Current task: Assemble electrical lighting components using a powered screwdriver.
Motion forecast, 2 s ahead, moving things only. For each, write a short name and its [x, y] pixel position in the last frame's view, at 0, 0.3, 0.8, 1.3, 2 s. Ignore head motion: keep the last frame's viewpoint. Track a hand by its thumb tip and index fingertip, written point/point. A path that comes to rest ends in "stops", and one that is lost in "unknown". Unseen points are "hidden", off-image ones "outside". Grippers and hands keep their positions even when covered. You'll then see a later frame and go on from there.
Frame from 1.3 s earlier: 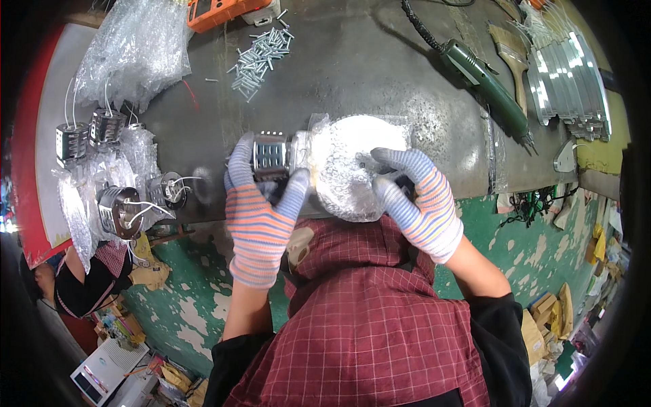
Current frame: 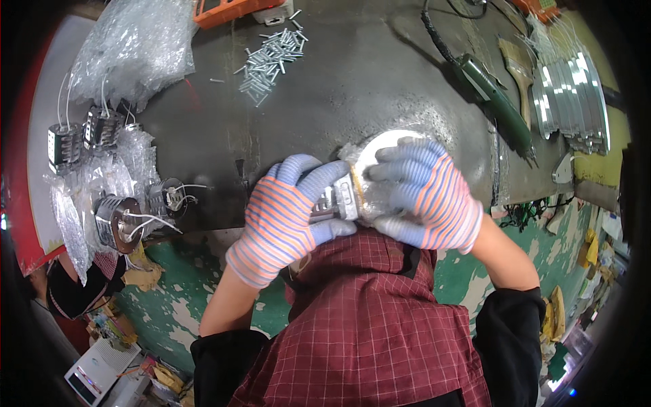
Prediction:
bubble-wrapped lamp with vented metal socket: [368, 187] [382, 184] [383, 182] [384, 182] [383, 167]
left hand: [347, 230]/[342, 164] [358, 217]/[350, 157] [359, 215]/[353, 156] [359, 217]/[350, 158] [349, 221]/[341, 157]
right hand: [382, 218]/[388, 195] [301, 85]/[289, 74] [291, 66]/[286, 53] [332, 71]/[331, 66] [374, 209]/[373, 187]

